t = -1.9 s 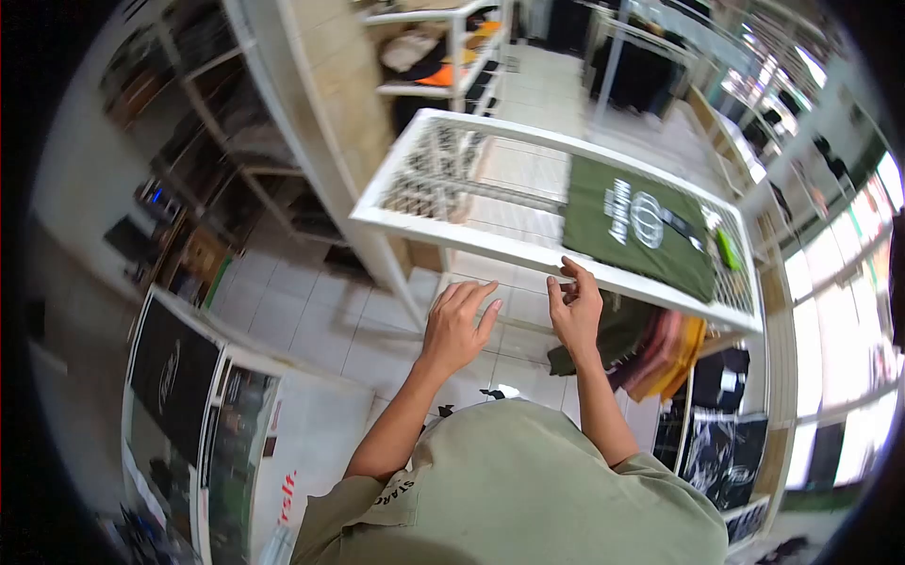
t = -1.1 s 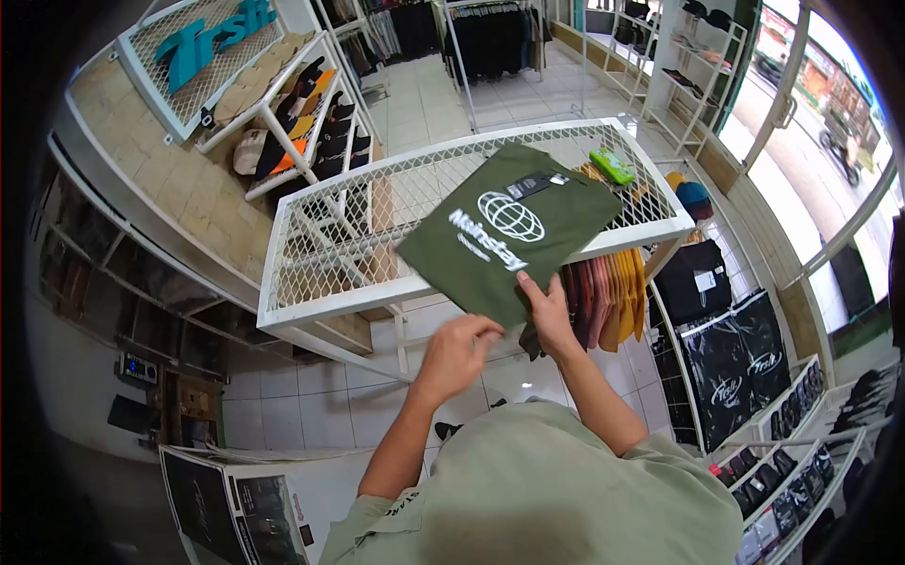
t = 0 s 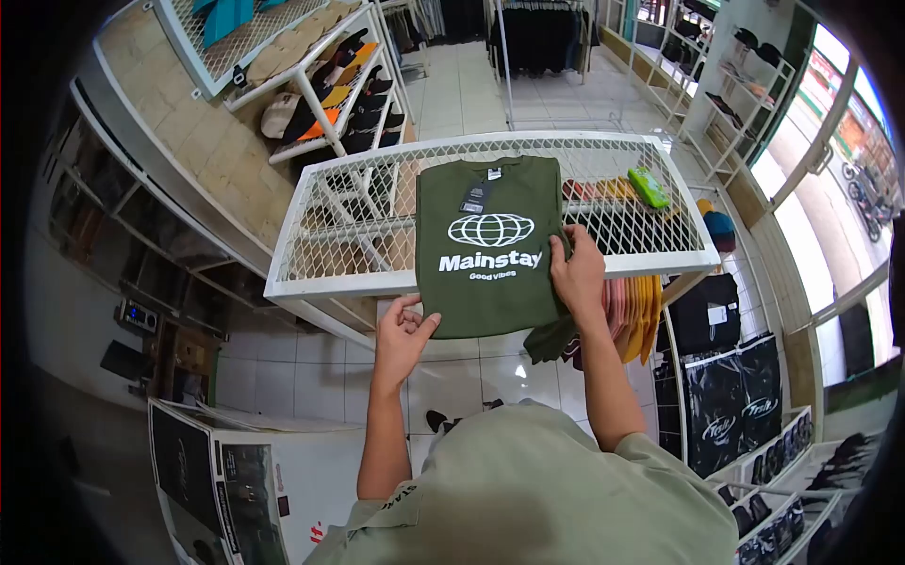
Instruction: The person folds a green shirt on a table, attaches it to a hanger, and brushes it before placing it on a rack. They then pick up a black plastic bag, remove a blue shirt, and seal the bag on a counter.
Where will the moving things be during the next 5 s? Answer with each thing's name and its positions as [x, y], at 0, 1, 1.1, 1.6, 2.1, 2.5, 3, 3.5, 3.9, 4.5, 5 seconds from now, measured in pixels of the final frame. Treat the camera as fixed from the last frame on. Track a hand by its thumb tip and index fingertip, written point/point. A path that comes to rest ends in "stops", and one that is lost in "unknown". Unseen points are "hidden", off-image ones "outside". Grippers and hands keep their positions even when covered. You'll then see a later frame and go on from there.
green Mainstay T-shirt: [489, 247] [491, 219] [490, 216] [469, 144] [465, 143] [459, 139] [460, 130] [460, 154] [468, 204] [465, 228] [472, 238]
left hand: [439, 317]/[426, 300] [435, 186]/[435, 187] [441, 181]/[443, 184] [417, 111]/[418, 104] [430, 226]/[415, 172] [426, 167]/[403, 139] [402, 140]/[383, 115] [406, 197]/[394, 163] [408, 232]/[395, 204] [399, 243]/[379, 206] [410, 211]/[399, 209]
right hand: [556, 236]/[567, 227] [547, 192]/[564, 195] [541, 182]/[553, 186] [520, 100]/[524, 100] [522, 213]/[545, 166] [508, 200]/[520, 138] [536, 123]/[548, 113] [533, 182]/[545, 157] [542, 222]/[563, 201] [565, 225]/[580, 199] [529, 193]/[543, 183]

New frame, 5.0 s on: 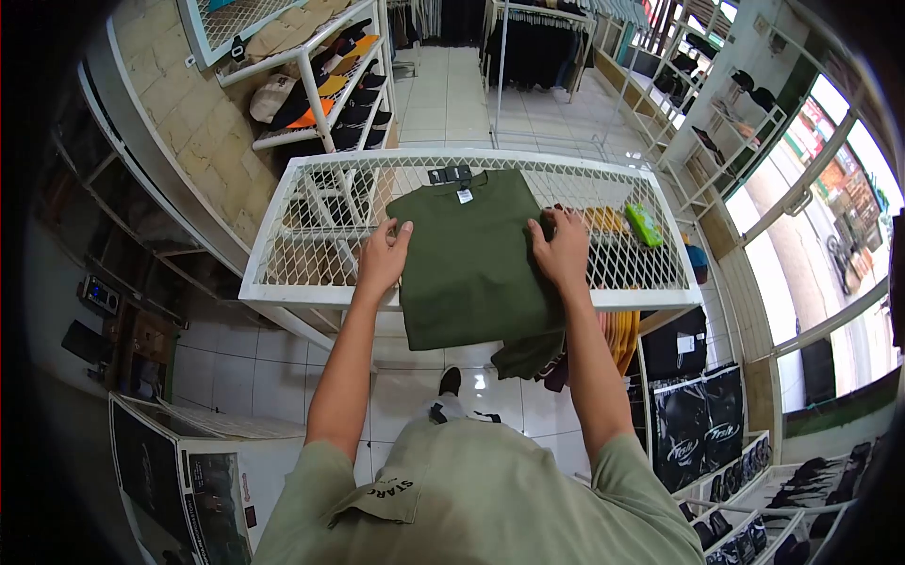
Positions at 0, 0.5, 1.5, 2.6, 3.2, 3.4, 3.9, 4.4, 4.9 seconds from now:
green Mainstay T-shirt: [474, 261] [473, 260] [470, 216] [473, 256] [468, 245] [469, 246] [454, 234] [451, 238] [459, 201]
left hand: [409, 224]/[394, 219] [405, 209]/[394, 209] [415, 208]/[397, 180] [478, 270]/[464, 246] [527, 188]/[516, 181] [505, 162]/[498, 165] [461, 169]/[458, 172] [421, 146]/[411, 145] [390, 113]/[382, 116]
right hand: [534, 221]/[549, 211] [520, 195]/[531, 196] [531, 200]/[548, 192] [528, 313]/[560, 302] [517, 317]/[539, 312] [507, 313]/[522, 298] [504, 167]/[507, 159] [498, 143]/[498, 150] [559, 109]/[566, 115]

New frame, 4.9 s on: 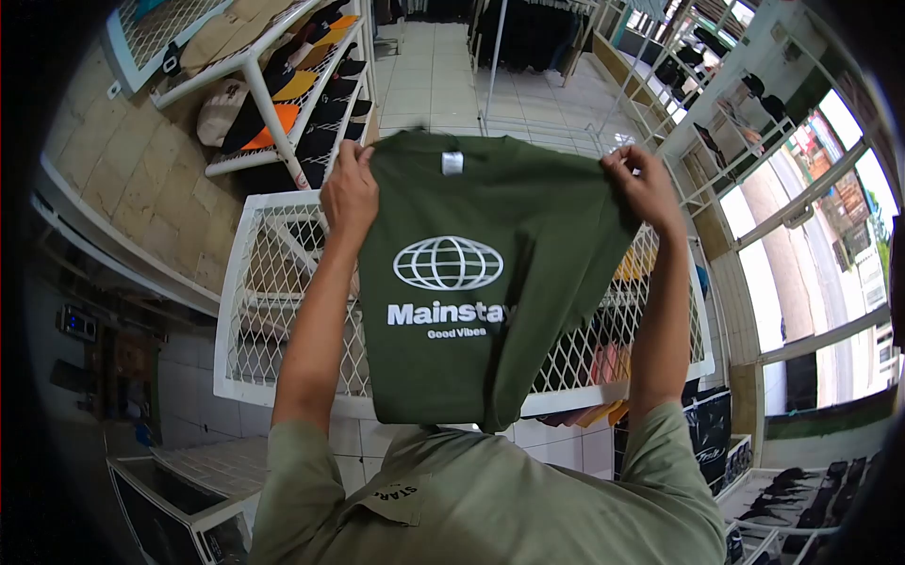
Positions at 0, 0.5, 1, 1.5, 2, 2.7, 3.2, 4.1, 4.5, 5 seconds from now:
green Mainstay T-shirt: [467, 282] [465, 294] [466, 307] [458, 316] [462, 327] [479, 337] [484, 330] [475, 323] [481, 312] [504, 300]
left hand: [369, 148]/[358, 151] [386, 267]/[365, 257] [383, 406]/[364, 421] [398, 424]/[388, 426] [395, 425]/[389, 429] [361, 421]/[362, 432] [374, 416]/[370, 422] [382, 406]/[374, 408] [389, 411]/[376, 407] [455, 364]/[451, 340]
right hand: [603, 158]/[608, 164] [591, 250]/[599, 245] [533, 341]/[544, 347] [534, 332]/[542, 336] [526, 336]/[538, 341] [613, 313]/[586, 309] [608, 313]/[632, 304] [563, 260]/[571, 244] [354, 205]/[382, 191] [468, 183]/[475, 186]

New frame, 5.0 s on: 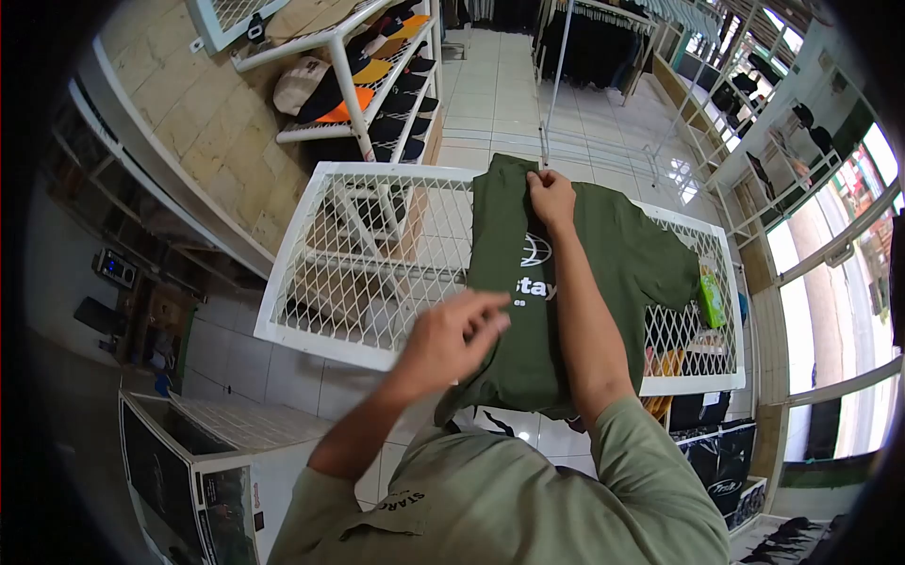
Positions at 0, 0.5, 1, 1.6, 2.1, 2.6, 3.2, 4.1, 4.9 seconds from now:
green Mainstay T-shirt: [552, 290] [553, 285] [511, 275] [500, 295] [509, 304] [511, 332] [505, 338] [503, 293] [512, 279]
left hand: [504, 322]/[503, 300] [492, 175]/[483, 171] [402, 105]/[392, 105] [377, 344]/[372, 347] [392, 375]/[410, 379] [405, 387]/[431, 370] [368, 395]/[379, 373] [366, 250]/[385, 241] [420, 186]/[422, 194]
right hand: [530, 174]/[536, 178] [540, 183]/[546, 187] [544, 178]/[548, 186] [595, 317]/[600, 303] [626, 392]/[635, 393] [639, 391]/[634, 386] [642, 397]/[656, 379] [651, 276]/[660, 249] [624, 202]/[640, 191]

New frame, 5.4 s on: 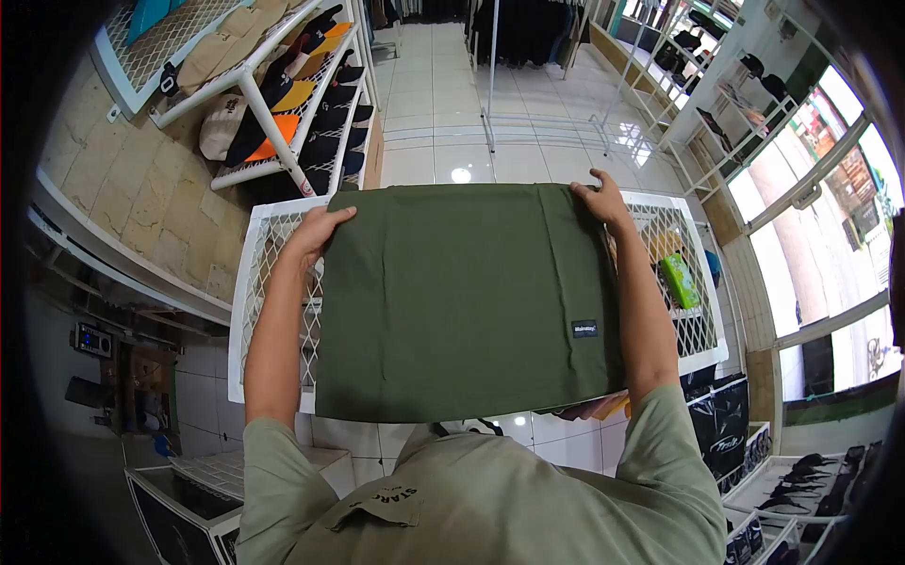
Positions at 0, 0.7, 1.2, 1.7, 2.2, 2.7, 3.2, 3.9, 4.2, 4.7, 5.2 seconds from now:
green Mainstay T-shirt: [470, 294] [471, 294] [474, 278] [475, 314] [472, 326] [494, 322] stops
left hand: [354, 210]/[356, 212] [339, 364]/[336, 318] [314, 364]/[323, 356] [316, 403]/[324, 395] [331, 420]/[335, 414] [410, 478]/[408, 453] [462, 555]/[476, 542] outside outside outside outside
right hand: [571, 186]/[593, 170] [630, 287]/[635, 247] [646, 279]/[659, 254] [635, 361]/[647, 331] [620, 385]/[647, 360] [575, 466]/[601, 453] outside outside outside outside outside

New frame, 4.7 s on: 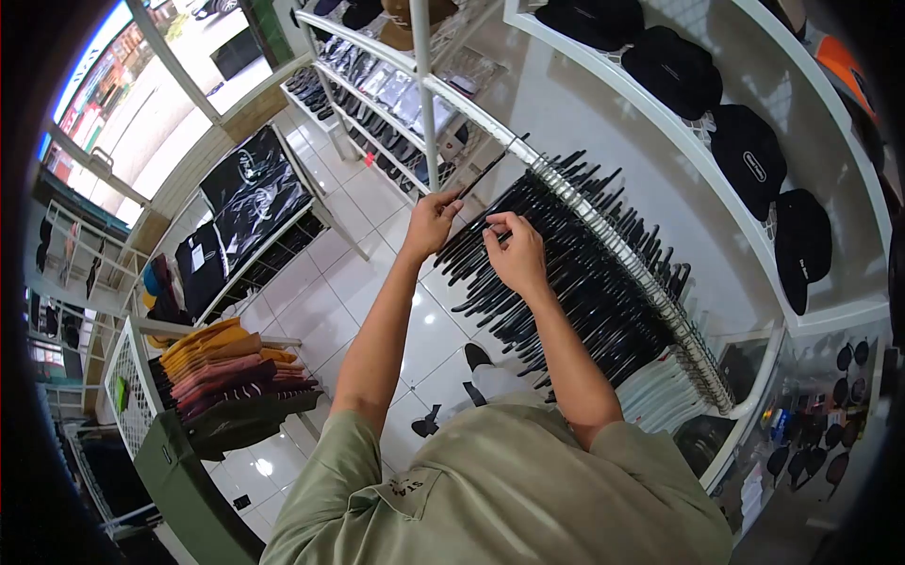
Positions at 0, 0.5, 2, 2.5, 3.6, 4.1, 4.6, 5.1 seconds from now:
green Mainstay T-shirt: [191, 492] [191, 492] [209, 524] [207, 526] [203, 538] [210, 530] [211, 519] [217, 514]
black clothes hanger: [478, 178] [340, 267] [209, 487] [233, 497] [176, 480] [182, 486] hidden hidden
left hand: [460, 200]/[456, 190] [360, 334]/[346, 311] [270, 541]/[255, 557] [257, 562]/outside outside [253, 558]/[251, 563] [237, 559]/[235, 560] [238, 561]/[237, 563]
right hand: [486, 233]/[491, 221] [335, 298]/[343, 290] [203, 469]/[189, 473] [226, 476]/[217, 488] [185, 487]/[165, 482] [193, 496]/[184, 504] [178, 483]/[171, 492] [160, 413]/[151, 417]

